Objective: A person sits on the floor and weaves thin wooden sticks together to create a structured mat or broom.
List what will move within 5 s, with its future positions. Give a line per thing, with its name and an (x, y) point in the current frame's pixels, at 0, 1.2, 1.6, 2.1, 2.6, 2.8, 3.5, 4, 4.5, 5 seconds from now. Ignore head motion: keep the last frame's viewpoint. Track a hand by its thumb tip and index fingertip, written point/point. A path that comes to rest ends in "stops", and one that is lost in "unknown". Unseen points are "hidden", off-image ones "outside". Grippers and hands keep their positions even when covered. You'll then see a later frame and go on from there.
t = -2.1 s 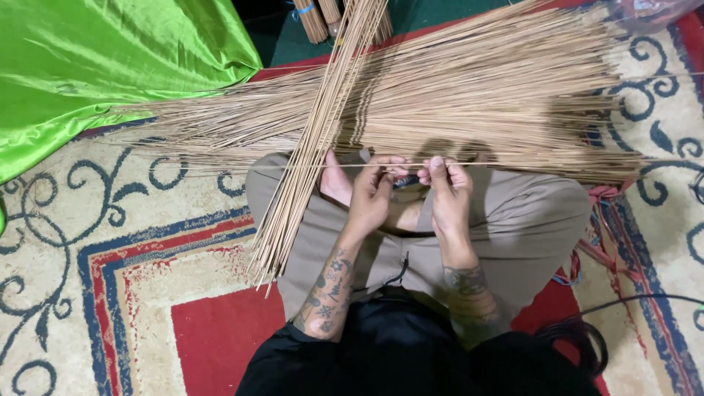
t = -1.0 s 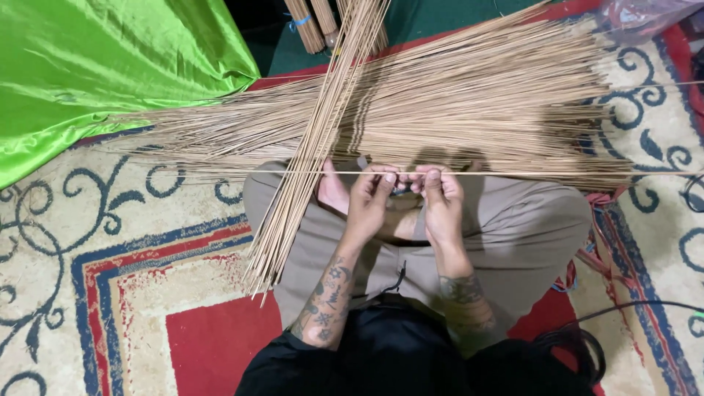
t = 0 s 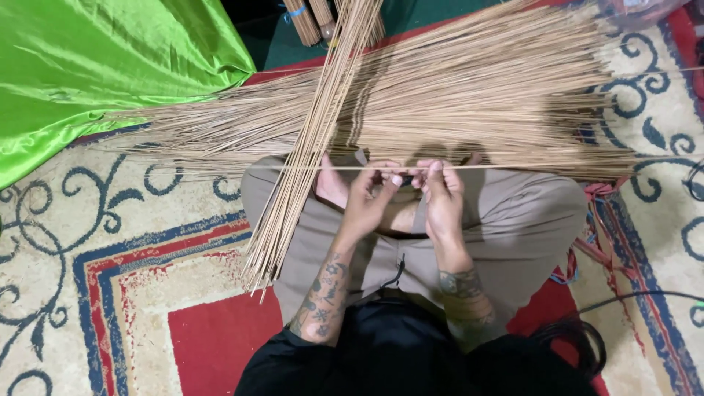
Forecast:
thin wooden stick: (429, 167) (411, 169) (397, 170) (371, 170) (363, 167) (336, 167) (327, 165) (321, 171) (307, 167) (282, 181)
left hand: (401, 178)/(399, 163) (371, 165)/(379, 167) (379, 167)/(387, 171) (387, 172)/(393, 167) (371, 165)/(381, 167) (376, 171)/(386, 165) (363, 164)/(370, 160) (395, 176)/(404, 181) (384, 172)/(393, 178) (392, 175)/(394, 183)
right hand: (438, 162)/(419, 162) (431, 166)/(421, 162) (423, 167)/(417, 164) (424, 168)/(415, 166) (428, 167)/(418, 164) (429, 168)/(420, 165) (433, 166)/(429, 165) (430, 174)/(426, 173) (432, 170)/(421, 169) (431, 167)/(422, 171)

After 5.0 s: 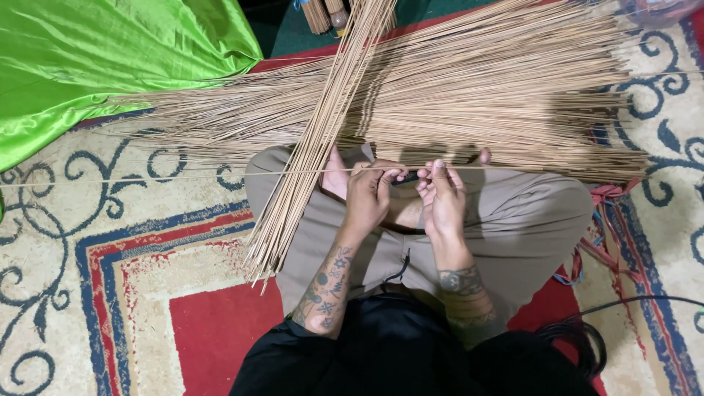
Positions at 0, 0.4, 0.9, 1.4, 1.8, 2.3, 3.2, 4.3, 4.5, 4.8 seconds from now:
thin wooden stick: (286, 172) (282, 156) (293, 154) (292, 151) (290, 137) (262, 150) (260, 156) (263, 149) (263, 140) (262, 142)
left hand: (398, 168)/(400, 176) (392, 167)/(397, 169) (399, 168)/(404, 172) (396, 168)/(395, 171) (368, 165)/(346, 141) (350, 152)/(364, 162) (368, 158)/(382, 156) (348, 157)/(361, 141) (347, 157)/(355, 147) (347, 156)/(352, 156)
right hand: (439, 160)/(429, 164) (446, 158)/(436, 162) (437, 162)/(429, 163) (444, 160)/(437, 162) (451, 158)/(444, 160) (465, 155)/(449, 148) (477, 158)/(462, 157) (487, 160)/(474, 161) stops

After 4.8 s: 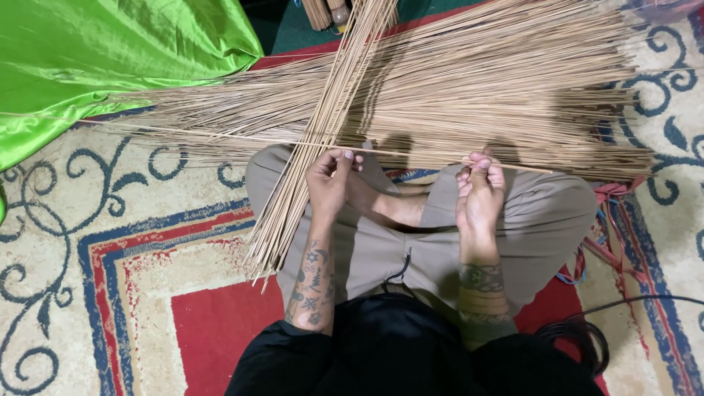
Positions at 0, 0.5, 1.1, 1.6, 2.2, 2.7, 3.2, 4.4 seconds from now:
thin wooden stick: (264, 140) (262, 139) (258, 110) (220, 145) (207, 145) (184, 116) (410, 10) hidden
left hand: (349, 153)/(354, 154) (345, 149)/(351, 153) (338, 144)/(305, 123) (340, 145)/(350, 142) (338, 147)/(347, 146) (324, 133)/(334, 132) (419, 75)/(424, 67) (312, 187)/(310, 180)
right hand: (488, 158)/(477, 160) (486, 160)/(474, 160) (494, 157)/(482, 156) (466, 157)/(457, 151) (461, 159)/(455, 155) (470, 161)/(502, 154) (413, 188)/(408, 181) (381, 120)/(379, 123)

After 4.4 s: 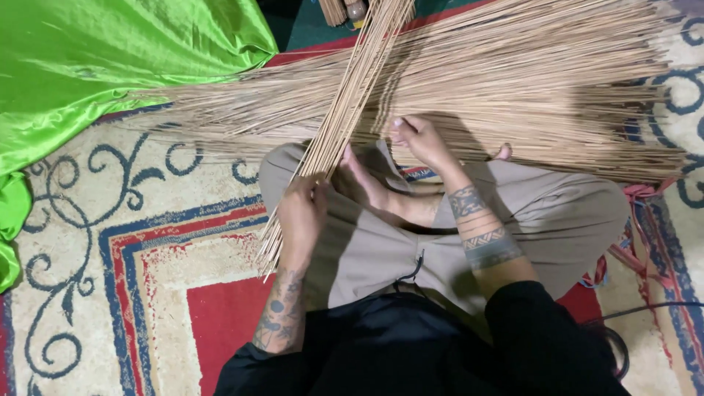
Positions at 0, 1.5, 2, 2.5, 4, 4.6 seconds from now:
thin wooden stick: hidden hidden (448, 131) (405, 150) (417, 168) (437, 175)
left hand: (324, 186)/(323, 179) (408, 133)/(411, 132) (395, 156)/(396, 149) (349, 149)/(360, 154) (379, 157)/(389, 158) (414, 174)/(418, 175)
right hand: (396, 118)/(393, 121) (432, 146)/(429, 149) (581, 154)/(567, 155) (577, 162)/(559, 163) (464, 162)/(446, 162) (443, 169)/(430, 169)

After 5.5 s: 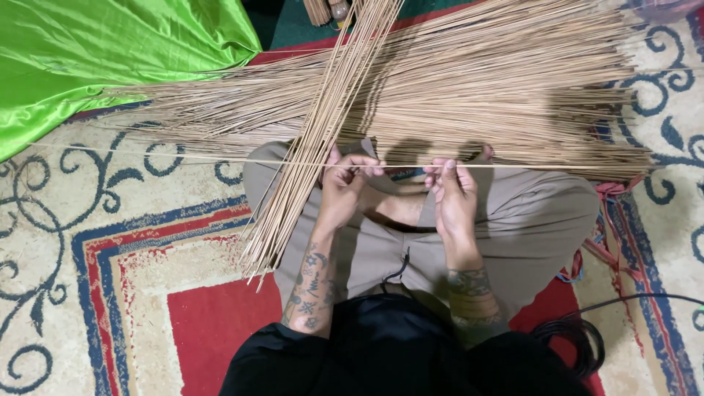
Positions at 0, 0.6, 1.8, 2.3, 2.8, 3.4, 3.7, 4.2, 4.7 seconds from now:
thin wooden stick: (347, 165) (310, 153) (254, 158) (232, 160) (228, 170) (266, 90) (344, 39) (435, 16) hidden
left hand: (372, 169)/(377, 163) (372, 159)/(375, 152) (362, 157)/(372, 157) (389, 163)/(400, 170) (382, 162)/(391, 169) (370, 145)/(371, 145) (389, 146)/(389, 139) (420, 186)/(417, 180) (339, 158)/(336, 151)
right hand: (452, 160)/(436, 160) (446, 158)/(440, 153) (469, 156)/(445, 153) (431, 161)/(415, 158) (433, 159)/(417, 154) (426, 163)/(425, 164) (417, 167)/(417, 161) (415, 157)/(418, 139) (404, 131)/(404, 123)

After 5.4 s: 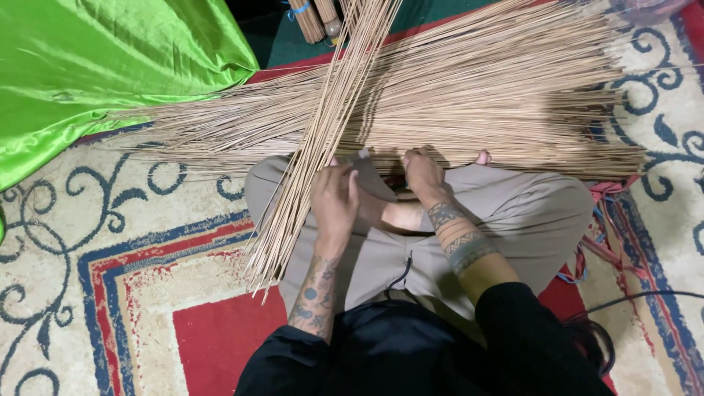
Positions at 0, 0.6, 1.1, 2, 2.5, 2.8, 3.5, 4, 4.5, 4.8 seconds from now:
thin wooden stick: hidden hidden (408, 157) (491, 166) (483, 167) (482, 170) (502, 173) (510, 173) (497, 175) (484, 172)
small loose bundle of wooden sticks: (322, 134) (322, 134) (322, 134) (322, 134) (322, 134) (322, 134) (338, 131) (339, 122) (325, 138) (301, 132)
left hand: (355, 173)/(351, 168) (388, 153)/(379, 142) (376, 153)/(386, 146) (365, 158)/(362, 151) (397, 167)/(394, 160) (362, 163)/(359, 156) (352, 191)/(307, 156) (315, 174)/(319, 168) (315, 182)/(312, 162) (295, 172)/(294, 161)
right hand: (410, 166)/(405, 164) (413, 151)/(417, 142) (454, 155)/(477, 154) (519, 162)/(540, 164) (421, 166)/(417, 161) (435, 164)/(431, 158) (455, 163)/(452, 160) (451, 164)/(449, 162) (447, 169)/(443, 165) (441, 167)/(439, 164)

